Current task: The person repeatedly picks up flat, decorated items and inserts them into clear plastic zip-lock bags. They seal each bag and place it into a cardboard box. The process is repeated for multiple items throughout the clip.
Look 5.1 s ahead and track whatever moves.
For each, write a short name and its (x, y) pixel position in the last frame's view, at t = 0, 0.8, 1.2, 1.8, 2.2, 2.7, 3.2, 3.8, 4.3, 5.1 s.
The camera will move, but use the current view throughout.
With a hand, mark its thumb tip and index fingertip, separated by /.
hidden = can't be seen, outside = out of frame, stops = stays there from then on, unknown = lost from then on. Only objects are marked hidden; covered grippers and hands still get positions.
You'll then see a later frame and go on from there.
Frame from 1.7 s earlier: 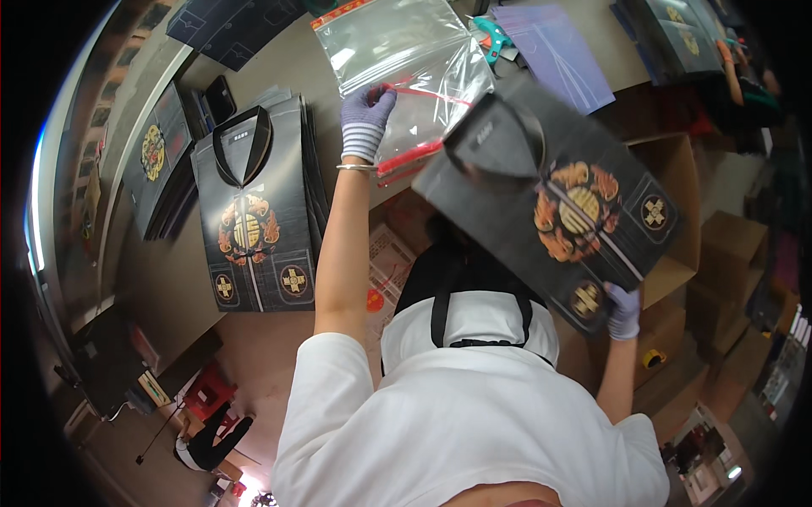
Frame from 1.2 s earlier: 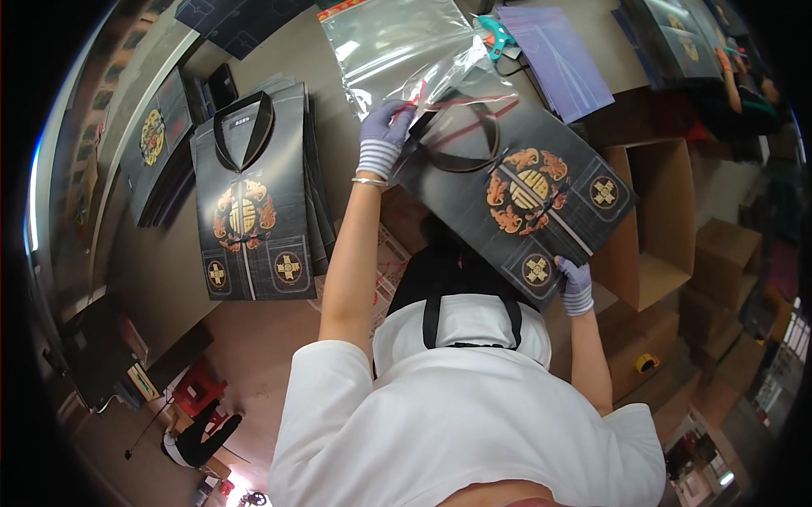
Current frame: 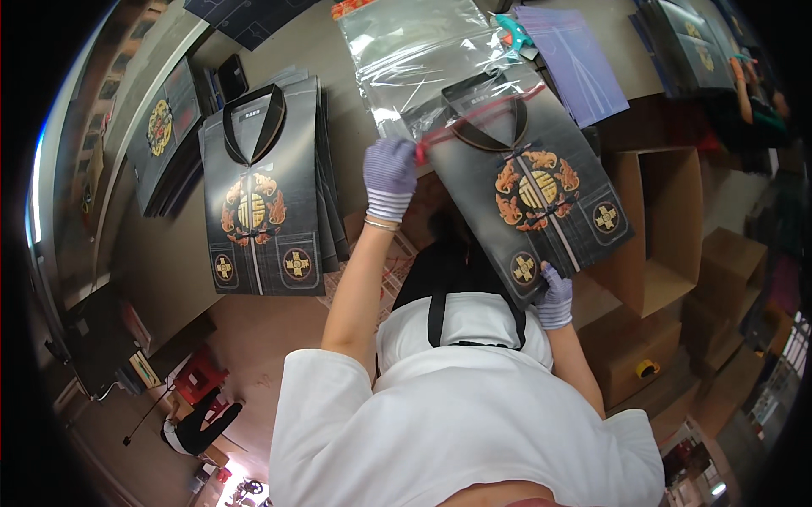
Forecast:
black decorated paper shirt: (527, 184) (500, 173) (502, 172) (497, 170) (504, 173) (505, 157) (484, 40) (424, 73) (425, 69) (436, 75)
clear plastic bag with red trim: (431, 66) (450, 59) (456, 69) (457, 72) (462, 79) (500, 148) (485, 48) (424, 73) (425, 69) (449, 70)
purple paper trousers: (574, 63) (574, 63) (574, 63) (574, 63) (574, 63) (574, 63) (574, 63) (597, 58) (656, 124) (510, 94)
left hand: (410, 156)/(414, 149) (431, 127)/(420, 134) (421, 132)/(421, 134) (417, 131)/(414, 132) (417, 148)/(417, 146) (470, 262)/(471, 262) (442, 232)/(436, 246) (437, 261)/(429, 244) (514, 109)/(505, 84) (505, 102)/(505, 95)
right hand: (544, 266)/(543, 257) (557, 79)/(559, 78) (560, 95)/(561, 95) (542, 82)/(547, 77) (551, 88)/(551, 86) (579, 225)/(578, 222) (605, 18)/outside (592, 113)/(583, 138) (665, 188)/(660, 185) (541, 155)/(529, 155)

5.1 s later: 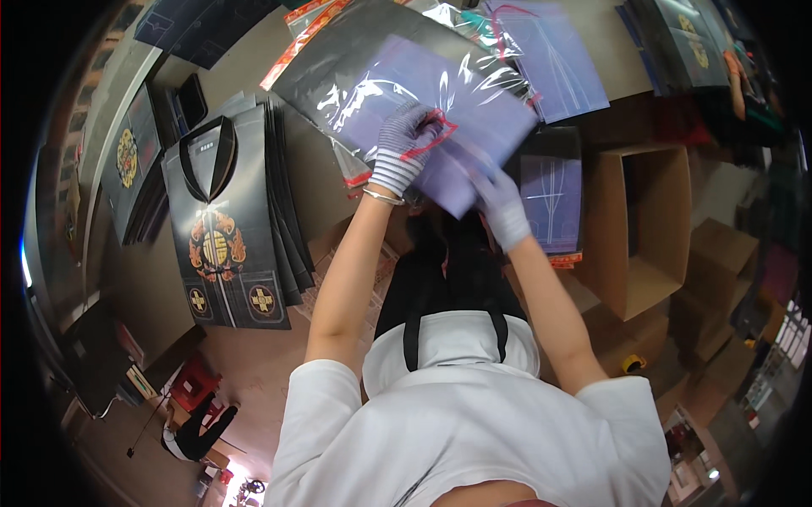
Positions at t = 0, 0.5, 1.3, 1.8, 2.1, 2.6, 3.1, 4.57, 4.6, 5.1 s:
black decorated paper shirt: (381, 89) (390, 95) (403, 110) (404, 115) (399, 118) (399, 127) (391, 122) (363, 105) (360, 109) (638, 225)
clear plastic bag with red trim: (393, 82) (390, 95) (403, 110) (404, 115) (399, 118) (399, 127) (391, 122) (363, 105) (360, 109) (638, 225)
purple paper trousers: (434, 120) (379, 95) (395, 106) (393, 112) (393, 114) (393, 119) (386, 118) (356, 97) (355, 101) (630, 260)
left hand: (435, 124)/(435, 116) (420, 191)/(403, 172) (382, 200)/(394, 202) (362, 212)/(377, 214) (359, 210)/(374, 212) (365, 208)/(373, 207) (360, 210)/(381, 205) (315, 186)/(333, 170) (314, 188)/(333, 170) (350, 164)/(362, 159)
right hand: (475, 174)/(466, 172) (455, 174)/(452, 166) (399, 211)/(398, 204) (483, 186)/(482, 173) (383, 220)/(378, 212) (385, 218)/(387, 212) (521, 258)/(515, 246) (401, 68)/(414, 61) (387, 65)/(399, 57) (658, 277)/(659, 264)

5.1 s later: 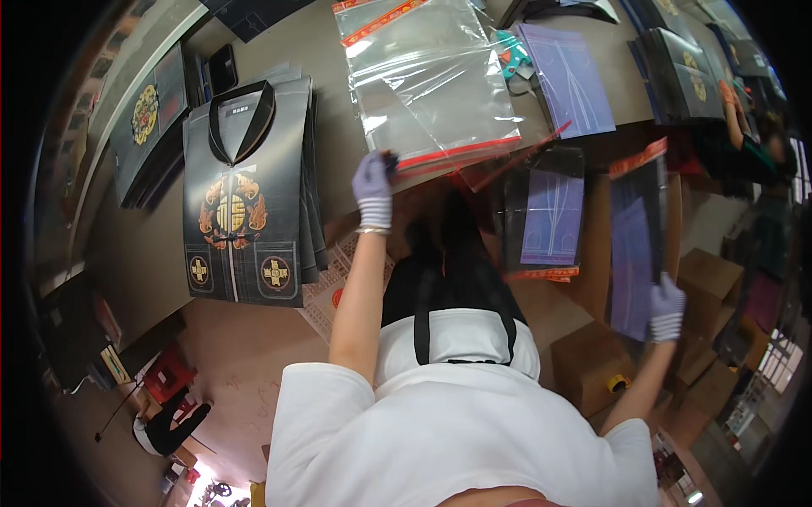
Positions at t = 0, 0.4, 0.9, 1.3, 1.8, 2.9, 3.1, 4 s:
black decorated paper shirt: (639, 234) (545, 217) (530, 249) stops
clear plastic bag with red trim: (639, 234) (545, 217) (530, 249) stops
black decorated paper shirt: (244, 196) (244, 196) (241, 201) (239, 208) (619, 139) (592, 196) (577, 199) (515, 244)
left hand: (376, 154)/(387, 151) (393, 95)/(380, 69) (209, 250)/(177, 254) (176, 245)/(171, 239) (508, 233)/(510, 210) (447, 119)/(446, 121) (435, 117)/(430, 122) (414, 152)/(410, 147)
right hand: (658, 282)/(659, 270) (512, 245)/(520, 225) (405, 229)/(398, 217) (394, 277)/(382, 264) (594, 243)/(582, 215) (618, 282)/(624, 274) (607, 289)/(617, 280) (601, 265)/(595, 245)

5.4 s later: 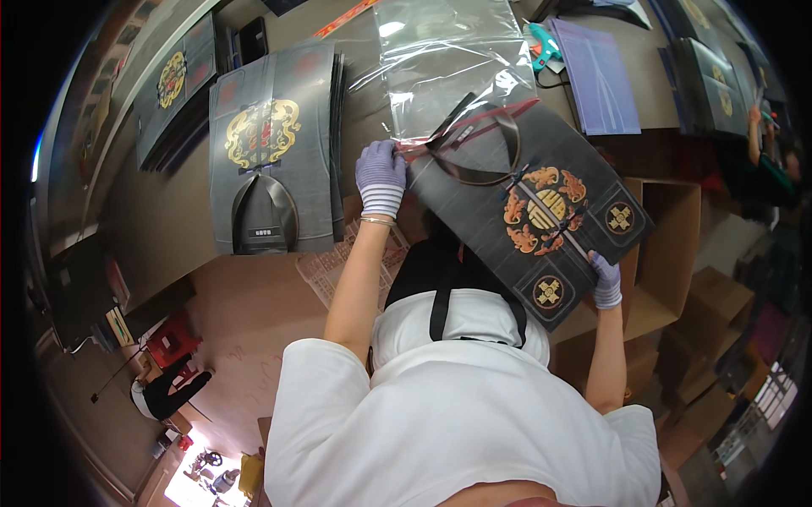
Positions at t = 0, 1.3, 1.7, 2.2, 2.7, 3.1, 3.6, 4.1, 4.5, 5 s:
black decorated paper shirt: (530, 203) (552, 182) (509, 178) (501, 176) (498, 178) (489, 151) (474, 70) (466, 68) (461, 55) (431, 64)
clear plastic bag with red trim: (454, 70) (464, 67) (459, 61) (464, 72) (479, 119) (479, 144) (469, 70) (463, 69) (457, 57) (429, 65)
purple paper trousers: (599, 79) (599, 79) (599, 79) (599, 79) (599, 79) (599, 79) (599, 79) (607, 96) (593, 154) (501, 161)
left hand: (401, 154)/(396, 147) (458, 145)/(457, 141) (425, 117)/(424, 118) (426, 114)/(422, 116) (442, 203)/(438, 200) (460, 257)/(463, 249) (476, 194)/(483, 194) (499, 133)/(497, 122) (494, 109)/(492, 106) (462, 131)/(461, 125)
right hand: (593, 255)/(594, 236) (593, 249)/(596, 234) (541, 270)/(538, 279) (553, 92)/(554, 94) (563, 193)/(564, 190) (577, 216)/(575, 216) (499, 169)/(491, 157) (606, 137)/(599, 150) (594, 225)/(586, 232) (511, 229)/(505, 228)

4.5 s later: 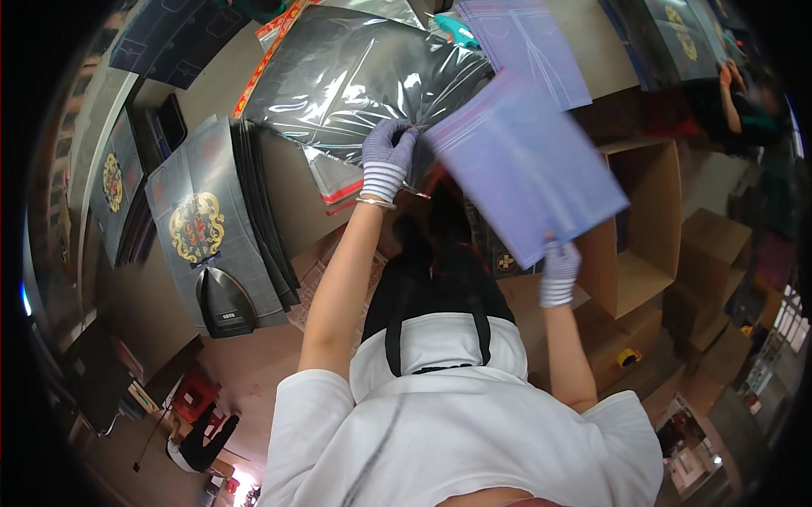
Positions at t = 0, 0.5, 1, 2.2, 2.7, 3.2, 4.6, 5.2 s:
black decorated paper shirt: (362, 82) (325, 111) (336, 147) (356, 149) (363, 148) (369, 146) (367, 157) (367, 155)
clear plastic bag with red trim: (362, 82) (325, 111) (340, 144) (358, 147) (365, 146) (371, 144) (369, 155) (369, 154)
purple paper trousers: (527, 165) (411, 211) (337, 151) (342, 158) (347, 153) (356, 147) (361, 158) (366, 155)
left hand: (412, 132)/(409, 128) (377, 173)/(374, 167) (348, 194)/(346, 190) (341, 231)/(353, 229) (361, 230)/(368, 227) (369, 216)/(379, 215) (352, 227)/(359, 224) (336, 234)/(346, 232)
right hand: (550, 232)/(544, 238) (454, 260)/(450, 258) (406, 200)/(404, 175) (355, 238)/(352, 230) (372, 231)/(377, 222) (385, 238)/(390, 228) (358, 233)/(355, 223) (392, 219)/(387, 205)

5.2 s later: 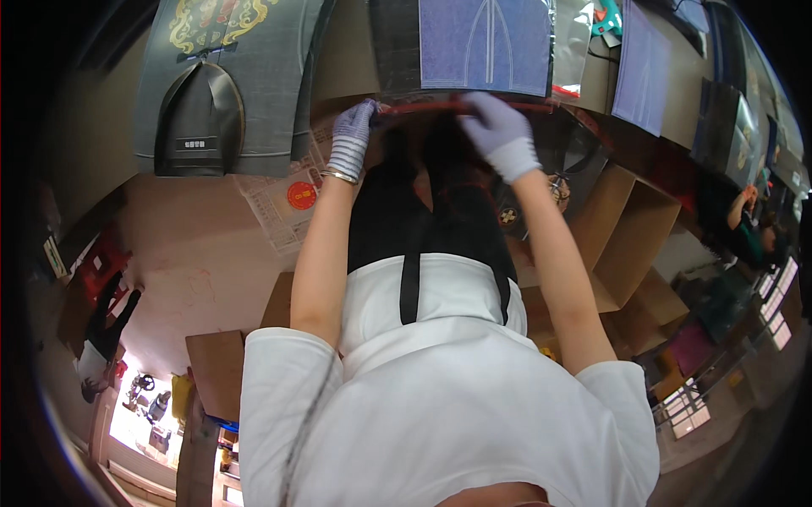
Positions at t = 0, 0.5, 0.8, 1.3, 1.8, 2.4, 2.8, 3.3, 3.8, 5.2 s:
black decorated paper shirt: (457, 44) (457, 49) (454, 46) (456, 36) (440, 22) (471, 53) (522, 239) (597, 221) (534, 171) hidden
clear plastic bag with red trim: (459, 44) (459, 49) (457, 46) (456, 36) (440, 22) (471, 53) (517, 236) (593, 224) (532, 173) (564, 226)
purple paper trousers: (485, 41) (488, 45) (483, 44) (477, 37) (466, 25) (491, 57) (564, 150) (604, 223) (535, 152) (553, 226)
stack of bagged paper clothes: (558, 180) (558, 180) (558, 180) (558, 180) (558, 180) (558, 180) (558, 180) (558, 180) (558, 180) (593, 193)
left hand: (369, 104)/(379, 107) (380, 100)/(383, 103) (370, 98)/(376, 100) (380, 99)/(400, 108) (364, 59)/(383, 51) (616, 454)/(645, 443) (601, 492)/(636, 486) (559, 216)/(565, 184) (499, 157)/(468, 135) (535, 232)/(524, 181)
right hand: (467, 117)/(468, 100) (390, 112)/(392, 101) (481, 128)/(482, 109) (487, 210)/(483, 193) (556, 85)/(548, 88) (565, 75)/(576, 53) (600, 312)/(601, 306) (598, 204)/(594, 202) (568, 189)/(587, 180) (574, 263)/(581, 244)

